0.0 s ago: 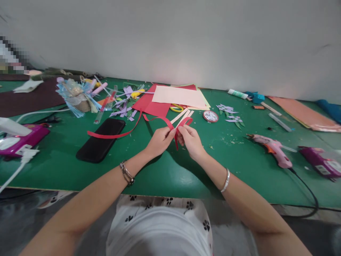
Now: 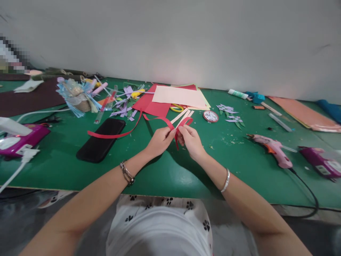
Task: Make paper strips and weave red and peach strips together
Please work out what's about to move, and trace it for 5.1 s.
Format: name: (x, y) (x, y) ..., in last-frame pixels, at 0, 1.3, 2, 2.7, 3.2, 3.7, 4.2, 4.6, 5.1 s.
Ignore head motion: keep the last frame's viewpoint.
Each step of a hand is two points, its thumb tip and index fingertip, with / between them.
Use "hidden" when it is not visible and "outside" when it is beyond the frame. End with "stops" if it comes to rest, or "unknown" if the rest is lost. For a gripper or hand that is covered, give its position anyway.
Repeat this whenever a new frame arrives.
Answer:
red paper strip: (186, 120) (184, 122) (188, 118) (187, 118) (189, 122) (192, 120) (186, 114) (187, 113) (183, 133)
red paper strip: (160, 117) (160, 117) (160, 120) (160, 114) (159, 115) (163, 112) (161, 112) (155, 105) (168, 144)
left hand: (175, 130)/(168, 140) (174, 129)/(168, 139) (177, 131)/(171, 140) (172, 127)/(166, 138) (173, 128)/(166, 139) (175, 129)/(168, 139) (173, 127)/(170, 138) (164, 114)/(161, 127) (184, 128)/(184, 122)
right hand: (177, 126)/(181, 136) (175, 130)/(180, 138) (177, 127)/(181, 137) (173, 131)/(177, 141) (174, 129)/(179, 139) (175, 131)/(179, 140) (175, 129)/(177, 140) (182, 124)/(182, 132) (186, 139)/(186, 150)

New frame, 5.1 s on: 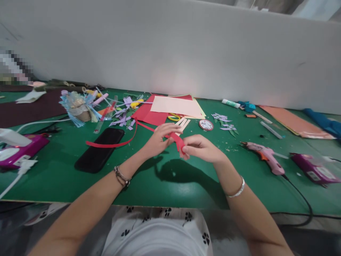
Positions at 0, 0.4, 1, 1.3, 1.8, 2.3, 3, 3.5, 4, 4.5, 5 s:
red paper strip: (179, 142) (188, 142) (202, 122) (192, 132) (172, 142) (176, 147) (173, 135) (173, 138) (173, 138) (173, 139) (179, 148)
left hand: (180, 138)/(180, 132) (180, 146)/(178, 156) (175, 140)/(171, 148) (174, 140)/(170, 146) (175, 136)/(175, 150) (175, 149)/(172, 156) (167, 134)/(163, 134) (170, 138)/(168, 134) (168, 136)/(164, 138) (175, 142)/(172, 142) (177, 141)/(173, 143)
right hand: (182, 148)/(182, 158) (186, 137)/(174, 132) (215, 114)/(206, 120) (197, 125)/(185, 122) (177, 140)/(170, 135) (177, 148)/(180, 154) (183, 139)/(183, 145) (181, 140)/(183, 148) (181, 141)/(183, 148) (172, 145)/(172, 148) (172, 145)/(175, 151)

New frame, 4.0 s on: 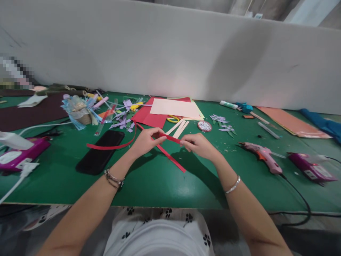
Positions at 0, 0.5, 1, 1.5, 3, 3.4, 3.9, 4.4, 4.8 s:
red paper strip: (172, 139) (172, 140) (178, 149) (179, 150) (172, 137) (172, 136) (171, 135) (167, 131) (167, 127)
left hand: (168, 137)/(164, 139) (174, 143)/(171, 142) (176, 141)/(172, 144) (174, 139)/(172, 139) (170, 134)/(168, 134) (170, 133)/(169, 132) (168, 132)/(169, 135) (157, 123)/(157, 129) (151, 120)/(151, 127)
right hand: (180, 142)/(182, 149) (171, 145)/(172, 148) (172, 146)/(174, 152) (173, 141)/(174, 150) (173, 142)/(170, 149) (173, 141)/(169, 148) (173, 141)/(168, 147) (178, 137)/(175, 143) (182, 131)/(184, 136)

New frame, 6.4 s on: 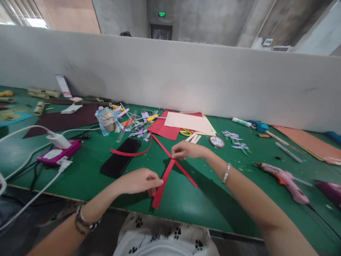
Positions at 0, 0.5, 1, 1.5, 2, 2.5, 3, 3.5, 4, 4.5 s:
red paper strip: (164, 179) (148, 169) stops
red paper strip: (169, 154) (169, 154) (169, 154) (169, 155) (175, 139) (173, 140) (168, 151) (169, 150) (176, 154) (180, 154)
left hand: (165, 179)/(157, 189) (156, 173)/(161, 161) (156, 168)/(160, 157) (159, 151)/(160, 148) (177, 138)/(180, 139) (168, 137)/(176, 143) (172, 142)/(175, 149) (179, 150)/(175, 160) (178, 160)/(174, 170) (181, 159)/(179, 168)
right hand: (172, 158)/(177, 160) (162, 148)/(161, 140) (159, 145)/(159, 140) (156, 144)/(156, 139) (174, 118)/(171, 113) (175, 144)/(168, 144) (177, 138)/(174, 129) (171, 145)/(176, 142) (182, 146)/(182, 146) (184, 146)/(184, 147)

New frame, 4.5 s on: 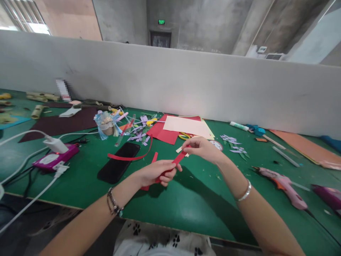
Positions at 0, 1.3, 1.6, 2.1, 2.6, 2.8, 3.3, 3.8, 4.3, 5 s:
red paper strip: (178, 159) (175, 161) (175, 161) (175, 166) (177, 156) (177, 156) (179, 156) (174, 162) (174, 161) (174, 156)
left hand: (179, 164)/(178, 173) (173, 159)/(173, 171) (178, 169)/(165, 179) (177, 175)/(172, 185) (180, 158)/(180, 167) (180, 158)/(180, 168) (170, 163)/(169, 174) (169, 163)/(170, 168) (167, 160)/(169, 164) (160, 156)/(162, 161)
right hand: (182, 151)/(182, 152) (187, 146)/(186, 147) (186, 146)/(184, 147) (186, 151)/(184, 152) (179, 151)/(178, 154) (179, 149)/(181, 155) (189, 143)/(194, 151) (180, 160)/(181, 168) (185, 158)/(185, 164) (191, 157)/(192, 161)

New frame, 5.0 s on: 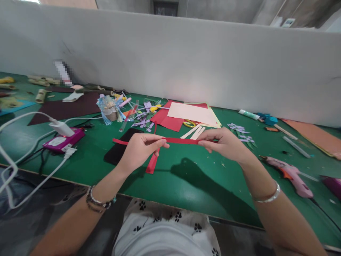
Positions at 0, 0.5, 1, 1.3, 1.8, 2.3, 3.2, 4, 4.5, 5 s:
red paper strip: (181, 141) (182, 136) (179, 151) (174, 142) stops
red paper strip: (126, 143) (126, 143) (144, 143) (151, 126) (169, 125) (167, 123) (172, 141) (173, 144) (174, 139) (175, 133)
left hand: (166, 141)/(167, 146) (161, 138)/(164, 144) (148, 144)/(146, 140) (150, 130)/(150, 135) (167, 130)/(166, 133) (168, 127)/(168, 128) (174, 129)/(177, 147) (177, 138)/(180, 146) (175, 143)/(173, 154) (166, 143)/(168, 151)
right hand: (198, 143)/(198, 147) (205, 134)/(203, 141) (181, 148)/(182, 153) (171, 135)/(169, 126) (167, 129)/(164, 126) (167, 126)/(163, 124) (180, 119)/(181, 127) (176, 128)/(178, 130) (179, 123)/(182, 132) (184, 123)/(184, 129)

